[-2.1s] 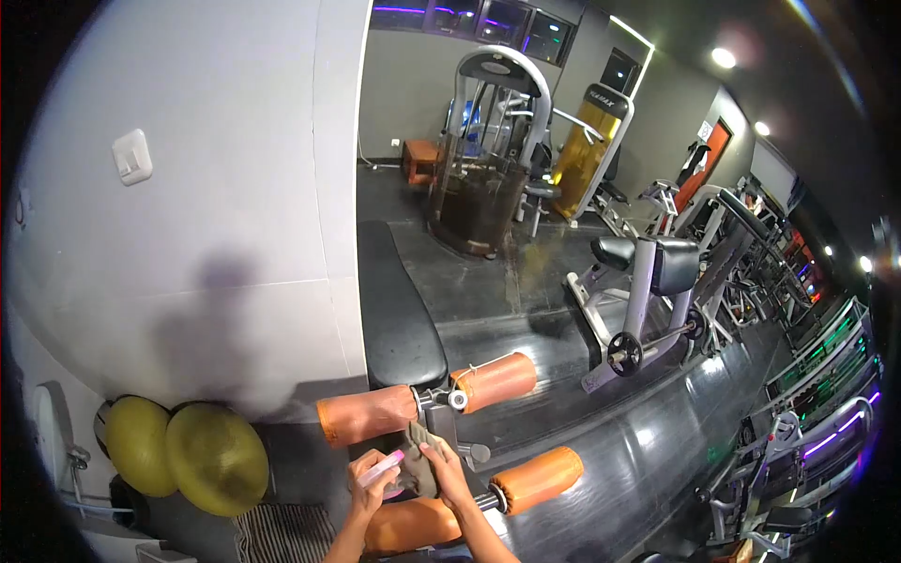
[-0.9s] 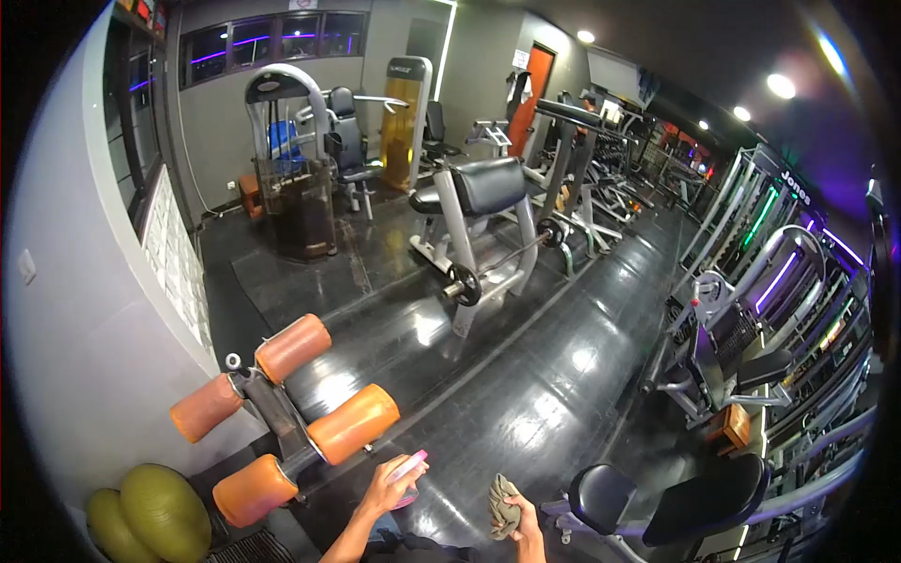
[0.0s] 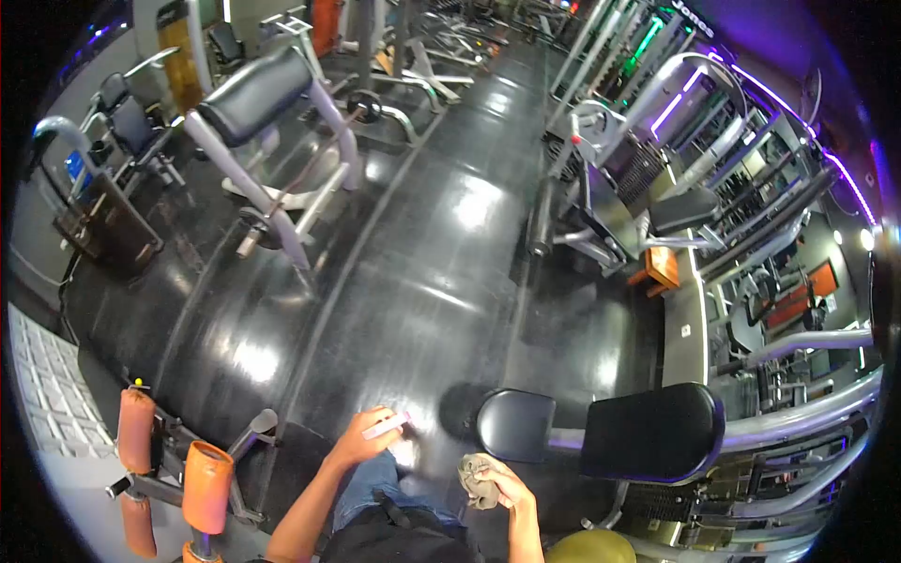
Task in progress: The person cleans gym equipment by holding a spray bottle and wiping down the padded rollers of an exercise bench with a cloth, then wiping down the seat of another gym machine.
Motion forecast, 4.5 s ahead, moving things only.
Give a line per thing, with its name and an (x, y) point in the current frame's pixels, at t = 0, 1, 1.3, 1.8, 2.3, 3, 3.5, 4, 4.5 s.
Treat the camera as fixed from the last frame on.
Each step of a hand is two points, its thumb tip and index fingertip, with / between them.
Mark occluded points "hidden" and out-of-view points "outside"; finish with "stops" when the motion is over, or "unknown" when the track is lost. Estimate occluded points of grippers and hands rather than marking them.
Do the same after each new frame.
pink spray bottle: (386, 429) (490, 468) (503, 452) stops
gray-brown cleaning cloth: (477, 481) (548, 414) (541, 394) (486, 395) (515, 387) (506, 390) (515, 385) (552, 395) (539, 391)
left hand: (399, 429)/(398, 423) (476, 428)/(482, 432) (487, 417)/(497, 424) (485, 418)/(496, 423) (485, 419)/(495, 424) (482, 419)/(493, 426) stops
right hand: (476, 472)/(467, 455) (548, 397)/(543, 392) (537, 393)/(538, 380) (488, 396)/(481, 391) (515, 390)/(510, 382) (508, 392)/(505, 385) (513, 384)/(512, 380) (551, 395)/(552, 390) (540, 391)/(540, 386)

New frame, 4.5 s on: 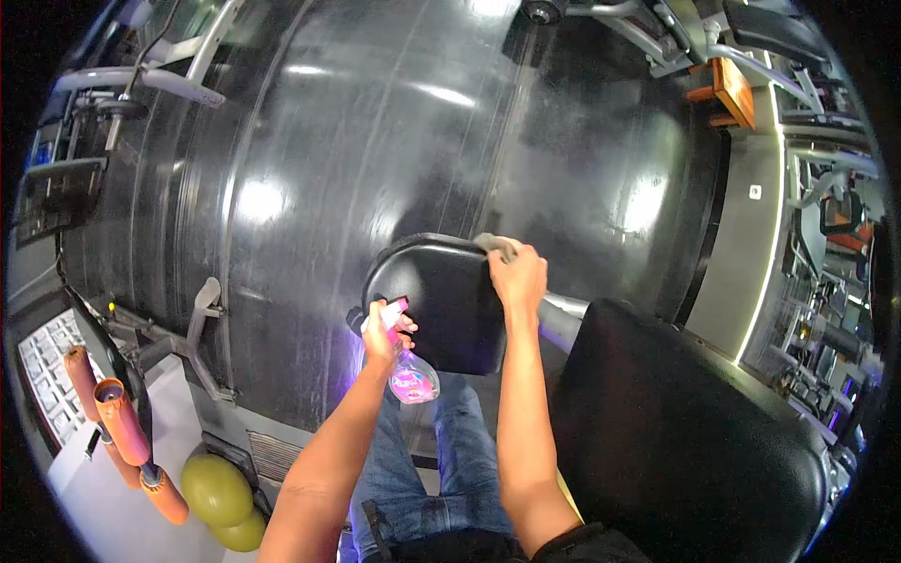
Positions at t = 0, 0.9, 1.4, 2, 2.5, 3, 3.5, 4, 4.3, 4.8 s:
pink spray bottle: (410, 366) (409, 368) (410, 368) (408, 368) (409, 374) (356, 381) (318, 394) (366, 387) (379, 367) (380, 361)
gray-brown cleaning cloth: (497, 246) (513, 295) (511, 289) (444, 283) (378, 276) (396, 247) (392, 284) (374, 306) (473, 288) (435, 303)
left hand: (378, 294)/(403, 310) (379, 296)/(402, 310) (380, 297)/(404, 307) (386, 299)/(409, 311) (385, 299)/(413, 311) (341, 335)/(363, 340) (316, 365)/(329, 377) (390, 382)/(386, 393) (431, 366)/(421, 372) (432, 350)/(428, 356)
right hand: (497, 247)/(501, 235) (507, 291)/(522, 281) (509, 293)/(517, 276) (449, 290)/(443, 271) (381, 282)/(372, 268) (379, 257)/(386, 243) (393, 291)/(388, 276) (374, 313)/(371, 296) (472, 292)/(474, 275) (437, 312)/(433, 293)

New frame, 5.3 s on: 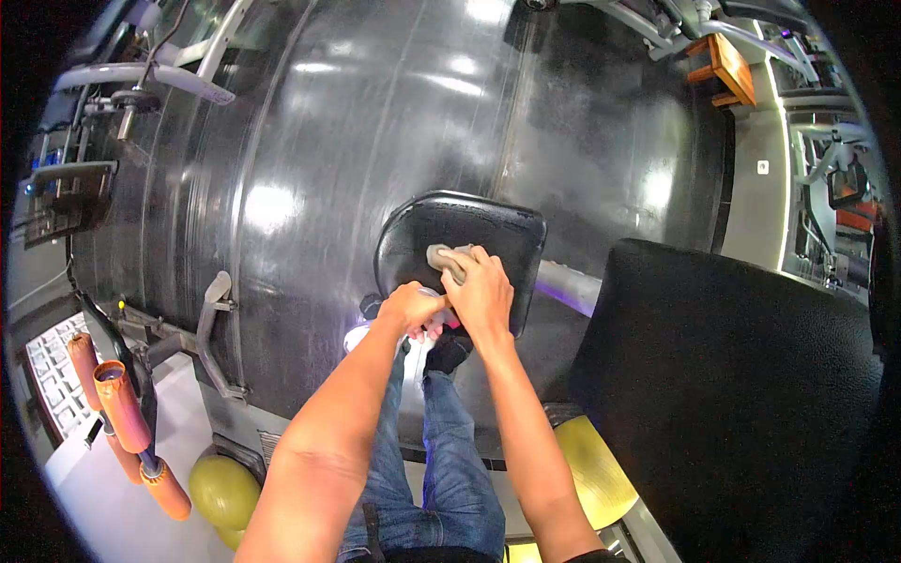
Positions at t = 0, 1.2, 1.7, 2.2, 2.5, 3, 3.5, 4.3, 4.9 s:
pink spray bottle: (401, 324) (397, 324) (396, 325) (395, 326) (395, 331) (311, 368) (299, 381) (288, 375) (297, 370)
gray-brown cleaning cloth: (449, 260) (543, 277) (535, 305) (504, 305) (500, 292) (475, 292) (373, 290) (426, 307) (436, 329)
left hand: (452, 297)/(442, 319) (446, 294)/(439, 316) (446, 297)/(441, 319) (446, 302)/(441, 322) (441, 306)/(438, 325) (299, 325)/(323, 339) (271, 339)/(296, 347) (273, 335)/(294, 345) (278, 334)/(300, 342)
right hand: (446, 270)/(445, 253) (547, 256)/(552, 252) (536, 288)/(539, 284) (502, 311)/(506, 290) (494, 296)/(503, 278) (470, 294)/(475, 277) (378, 299)/(369, 281) (394, 317)/(395, 307) (402, 335)/(396, 319)

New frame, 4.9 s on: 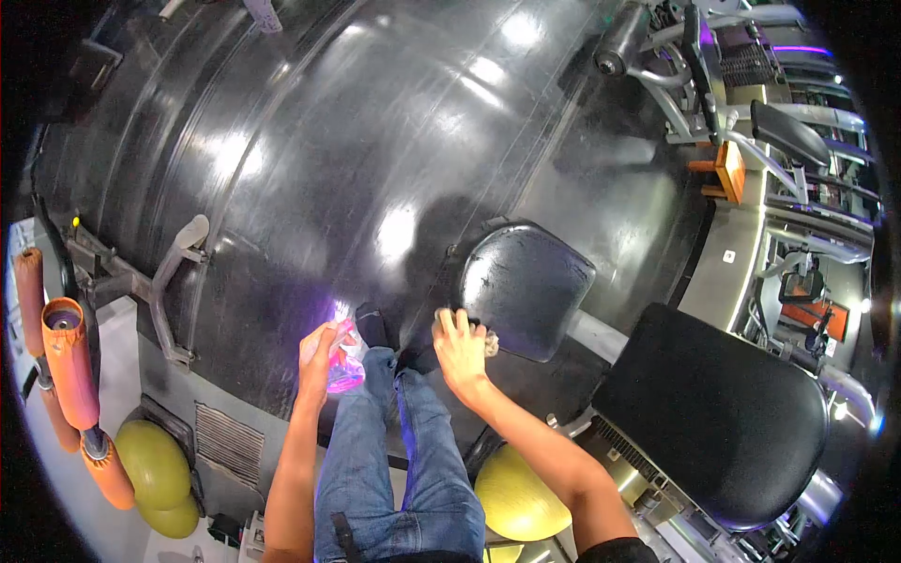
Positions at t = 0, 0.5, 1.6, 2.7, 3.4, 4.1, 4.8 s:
pink spray bottle: (343, 363) (365, 370) (371, 375) (410, 384) (403, 396) (404, 490) outside
gray-brown cleaning cloth: (483, 341) (426, 342) (480, 314) (571, 319) (494, 363) (554, 455) hidden
left hand: (331, 319)/(347, 331) (368, 333)/(377, 343) (372, 331)/(379, 341) (423, 351)/(419, 366) (412, 365)/(415, 370) (460, 481)/(448, 465) outside
right hand: (446, 341)/(443, 323) (446, 329)/(431, 318) (470, 326)/(483, 306) (580, 310)/(583, 305) (516, 360)/(508, 351) (574, 434)/(555, 410) unknown

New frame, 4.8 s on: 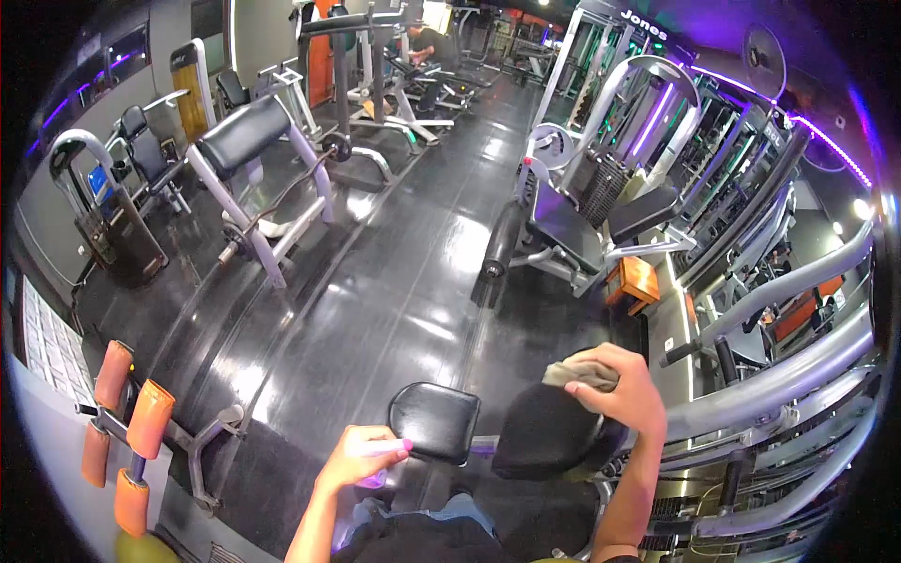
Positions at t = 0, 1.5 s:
pink spray bottle: (376, 462) (564, 454)
gray-brown cleaning cloth: (581, 374) (611, 342)
left hand: (406, 450)/(399, 450) (586, 430)/(575, 429)
right hand: (573, 385)/(573, 358) (611, 345)/(604, 334)

